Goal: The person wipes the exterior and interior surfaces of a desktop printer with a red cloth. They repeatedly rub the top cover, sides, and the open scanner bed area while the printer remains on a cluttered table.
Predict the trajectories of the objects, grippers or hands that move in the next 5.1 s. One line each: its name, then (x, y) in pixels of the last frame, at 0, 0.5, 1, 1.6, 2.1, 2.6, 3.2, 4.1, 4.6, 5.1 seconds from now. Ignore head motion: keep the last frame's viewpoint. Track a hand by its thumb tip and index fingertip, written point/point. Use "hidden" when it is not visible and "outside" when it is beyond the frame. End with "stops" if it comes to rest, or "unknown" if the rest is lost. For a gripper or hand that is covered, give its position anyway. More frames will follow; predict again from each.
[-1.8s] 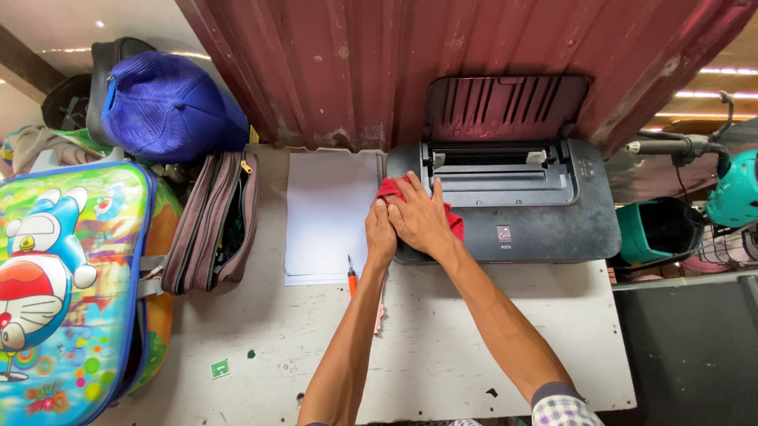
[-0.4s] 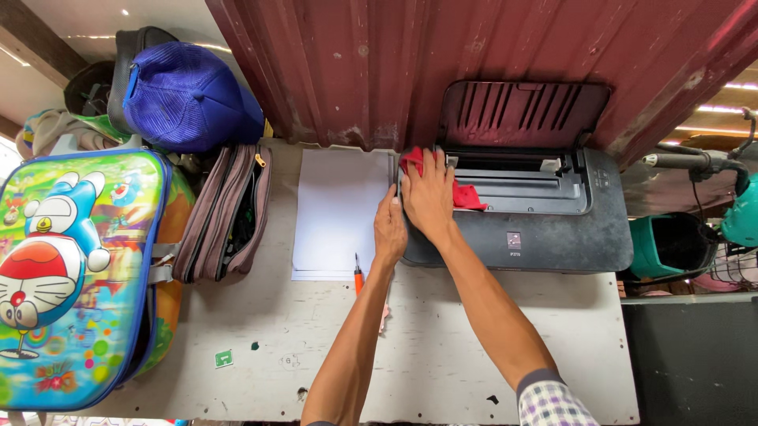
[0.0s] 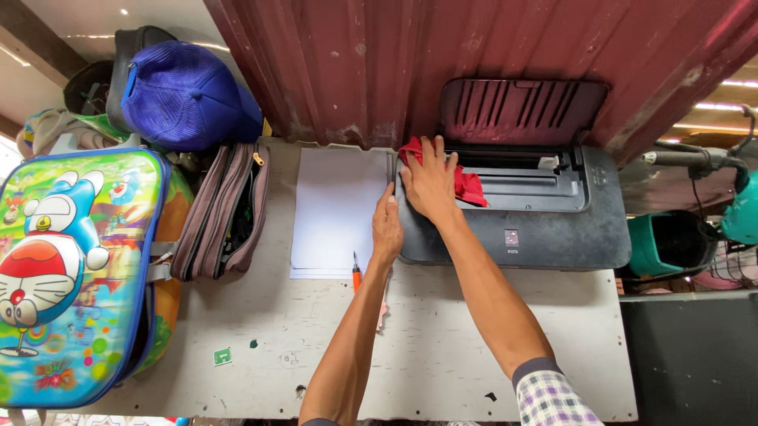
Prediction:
red cloth: (441, 174) (446, 173) (450, 176) (467, 190) (531, 195) (479, 182) (475, 179) (494, 197) (513, 200) (526, 199)
left hand: (390, 198)/(391, 185) (391, 198)/(391, 185) (392, 198)/(391, 186) (392, 198)/(392, 187) (393, 198)/(392, 188) (407, 202)/(396, 186) (406, 201)/(396, 185) (405, 201)/(396, 185) (408, 214)/(408, 181) (438, 193)/(419, 179)
right hand: (402, 170)/(409, 154) (408, 171)/(414, 150) (412, 174)/(418, 157) (425, 201)/(430, 182) (486, 202)/(492, 190) (426, 188)/(435, 175) (420, 190)/(434, 173) (442, 215)/(453, 198) (466, 214)/(467, 210) (479, 216)/(480, 212)

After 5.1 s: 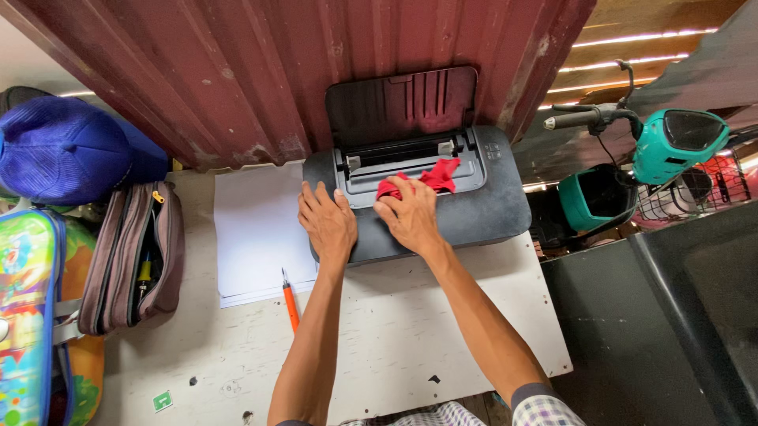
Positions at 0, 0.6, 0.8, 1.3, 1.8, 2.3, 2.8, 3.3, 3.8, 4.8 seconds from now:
red cloth: (419, 182) (496, 182) (482, 183) (502, 168) (488, 172) (460, 165) (413, 175) (378, 163) (461, 166) (499, 140)
left hand: (339, 193)/(319, 182) (342, 194)/(319, 182) (343, 194)/(319, 181) (344, 194)/(320, 181) (343, 195)/(320, 182) (342, 194)/(320, 182) (334, 196)/(317, 181) (334, 195)/(317, 180) (341, 192)/(320, 179) (352, 189)/(338, 166)
right hand: (378, 207)/(382, 203) (447, 192)/(454, 189) (439, 198)/(445, 190) (454, 171)/(465, 164) (436, 176)/(448, 170) (418, 178)/(430, 171) (365, 192)/(380, 181) (337, 192)/(338, 184) (419, 174)/(432, 166) (464, 154)/(472, 142)

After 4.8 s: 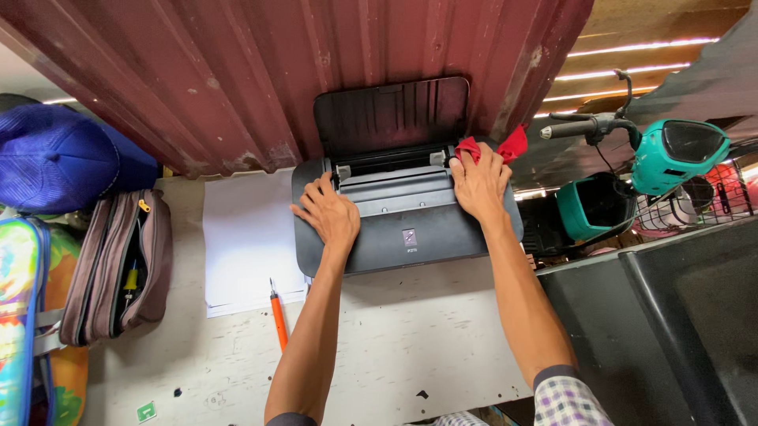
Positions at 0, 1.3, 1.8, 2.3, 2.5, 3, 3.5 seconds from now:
red cloth: (490, 149) (494, 147) (493, 150) (498, 175) (502, 171) (506, 188) (510, 196)
left hand: (341, 199)/(327, 175) (391, 194)/(375, 172) stops
right hand: (454, 164)/(463, 151) (469, 152)/(472, 142) (470, 158)/(472, 149) (477, 184)/(481, 171) (485, 176)/(493, 167) (481, 192)/(491, 181) (487, 203)/(498, 191)

